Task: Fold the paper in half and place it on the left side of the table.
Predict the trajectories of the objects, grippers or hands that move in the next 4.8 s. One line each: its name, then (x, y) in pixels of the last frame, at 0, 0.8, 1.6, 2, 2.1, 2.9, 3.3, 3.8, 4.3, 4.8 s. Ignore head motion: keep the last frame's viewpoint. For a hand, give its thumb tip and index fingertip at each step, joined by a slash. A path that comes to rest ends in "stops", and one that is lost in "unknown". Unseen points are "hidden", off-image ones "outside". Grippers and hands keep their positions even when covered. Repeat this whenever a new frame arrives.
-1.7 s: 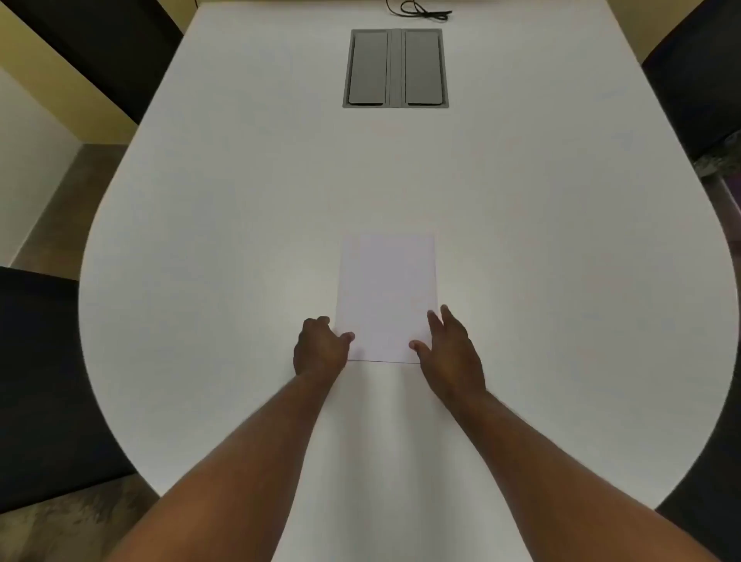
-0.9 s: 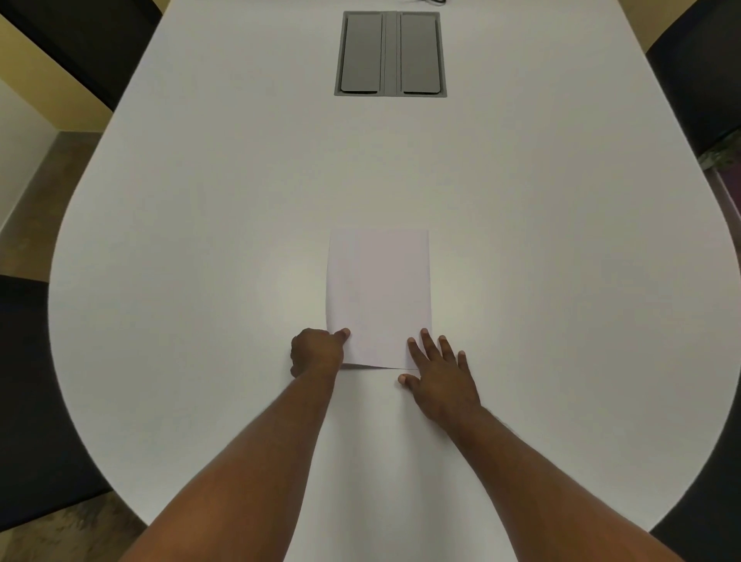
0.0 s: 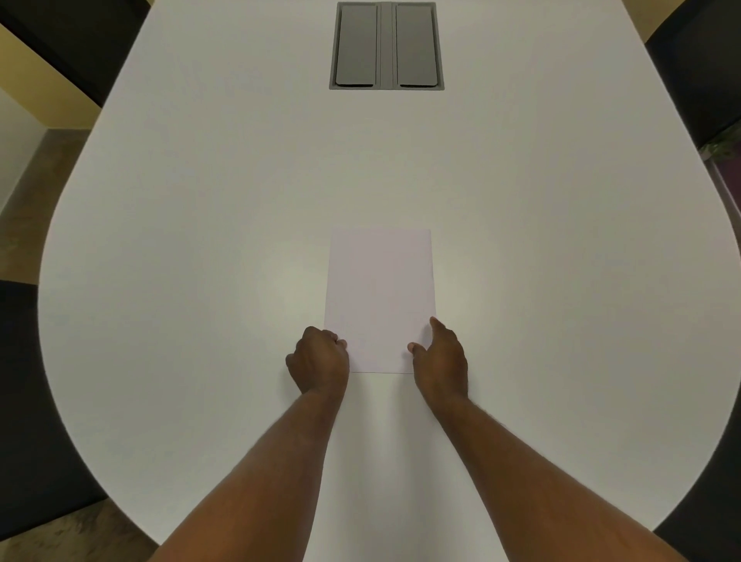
white paper sheet: (380, 299) (374, 298) (381, 299) (383, 299) (384, 299) (395, 305) (396, 308) (407, 310) (413, 310) (415, 310)
left hand: (336, 343)/(331, 341) (350, 349)/(334, 346) (349, 341)/(326, 338) (347, 337)/(337, 339) (345, 336)/(338, 339) (384, 371)/(369, 331) (395, 373)/(370, 326) (383, 369)/(375, 337) (385, 371)/(377, 339) (377, 347)/(350, 327)
right hand: (416, 345)/(436, 322) (407, 323)/(429, 314) (417, 356)/(441, 334) (418, 357)/(441, 336) (419, 358)/(440, 336) (438, 364)/(438, 346) (441, 354)/(439, 353) (435, 364)/(461, 347) (450, 343)/(471, 344) (459, 344)/(463, 342)

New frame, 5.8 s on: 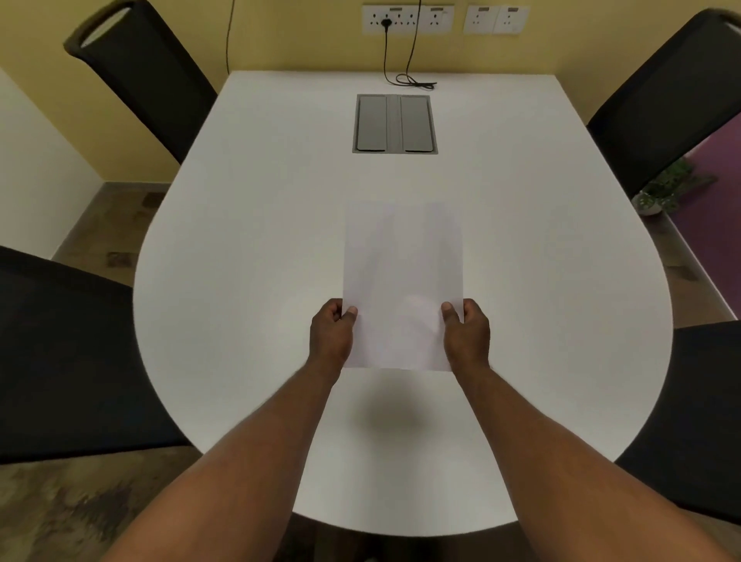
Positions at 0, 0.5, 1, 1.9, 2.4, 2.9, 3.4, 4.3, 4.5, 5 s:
white paper sheet: (403, 285) (355, 321) (260, 369) outside outside outside outside (28, 11) outside (127, 6)
left hand: (350, 307)/(355, 313) (294, 337)/(300, 360) (187, 398)/(208, 404) outside outside outside outside outside/(24, 0) outside outside
right hand: (447, 306)/(446, 317) (413, 311)/(429, 339) (342, 327)/(358, 363) (44, 293)/(46, 329) outside outside outside (89, 48)/(82, 62) (110, 39)/(102, 52) (160, 46)/(148, 56)

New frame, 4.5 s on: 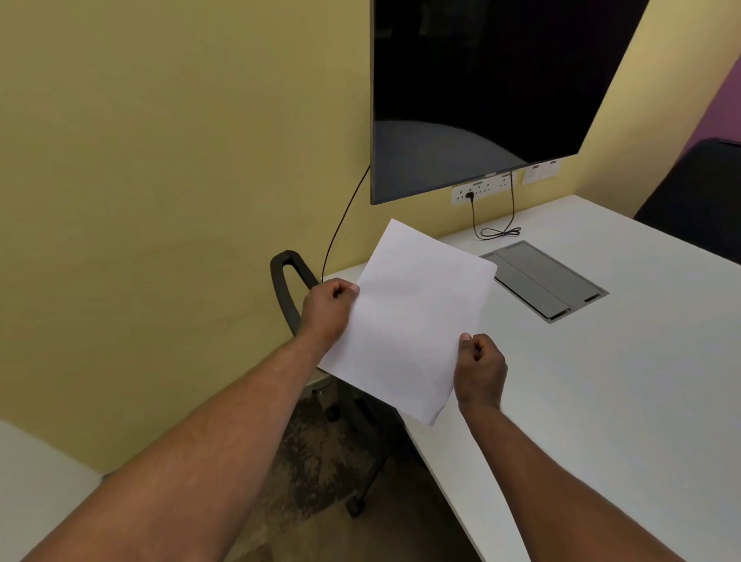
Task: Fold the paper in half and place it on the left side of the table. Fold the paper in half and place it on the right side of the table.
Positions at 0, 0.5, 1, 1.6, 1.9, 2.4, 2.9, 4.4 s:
white paper sheet: (409, 320) (418, 291) (430, 301) (433, 330) stops
left hand: (353, 286)/(358, 295) (384, 251)/(384, 256) (410, 268)/(405, 262) (418, 328)/(414, 304) (419, 346)/(417, 318) (422, 351)/(418, 320) (424, 350)/(417, 319) (480, 329)/(472, 299)
right hand: (468, 339)/(468, 362) (456, 312)/(456, 331) (458, 316)/(454, 327) (452, 339)/(445, 345) (454, 345)/(452, 355) (438, 345)/(458, 335) (440, 344)/(459, 333) (506, 341)/(544, 334)

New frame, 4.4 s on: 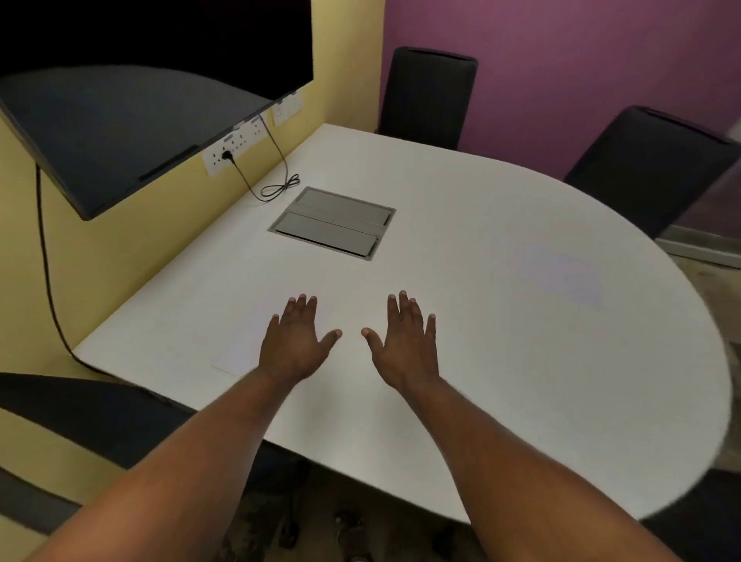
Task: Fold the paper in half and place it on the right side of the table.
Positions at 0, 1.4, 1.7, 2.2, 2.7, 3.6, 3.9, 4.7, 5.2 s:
left hand: (337, 327)/(309, 295) outside outside outside outside (676, 271)/(647, 272) (638, 275)/(615, 286) (592, 280)/(592, 296) (589, 267)/(599, 275)
right hand: (370, 327)/(396, 297) outside outside outside outside (705, 243)/(684, 232) (645, 253)/(628, 243) (601, 271)/(585, 256) (602, 271)/(586, 254)

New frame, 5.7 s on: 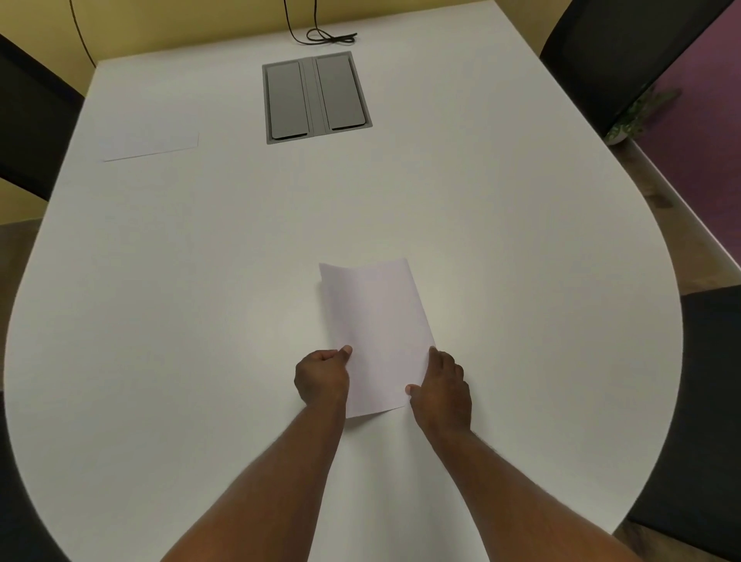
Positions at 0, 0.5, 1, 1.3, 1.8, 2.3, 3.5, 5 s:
white paper sheet: (377, 336) (388, 340) (393, 341) (387, 343) (317, 331) (63, 437) outside (121, 416)
white paper sheet: hidden hidden (445, 311) (388, 362) stops
left hand: (348, 346)/(343, 357) (336, 345)/(338, 348) (346, 334)/(348, 336) (330, 327)/(339, 321) (204, 342)/(215, 327) outside outside (87, 380)/(87, 376)
right hand: (412, 387)/(435, 353) (415, 375)/(442, 348) (427, 355)/(455, 338) (446, 340)/(462, 340) (393, 345)/(399, 333) (197, 464)/(200, 479) (55, 445)/(45, 470) (146, 442)/(154, 450)

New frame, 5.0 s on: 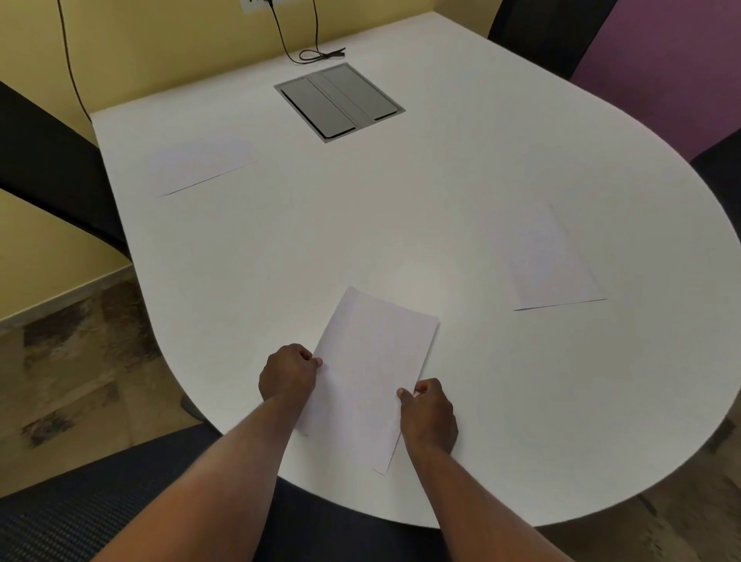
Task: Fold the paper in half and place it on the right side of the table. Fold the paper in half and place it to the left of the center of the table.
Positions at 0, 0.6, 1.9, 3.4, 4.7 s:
left hand: (317, 360)/(311, 359) (332, 382)/(335, 357) (346, 358)/(335, 311) (650, 303)/(611, 285) (554, 277)/(518, 280)
right hand: (404, 388)/(417, 391) (397, 394)/(411, 366) (427, 379)/(455, 340) outside (599, 281)/(580, 255)

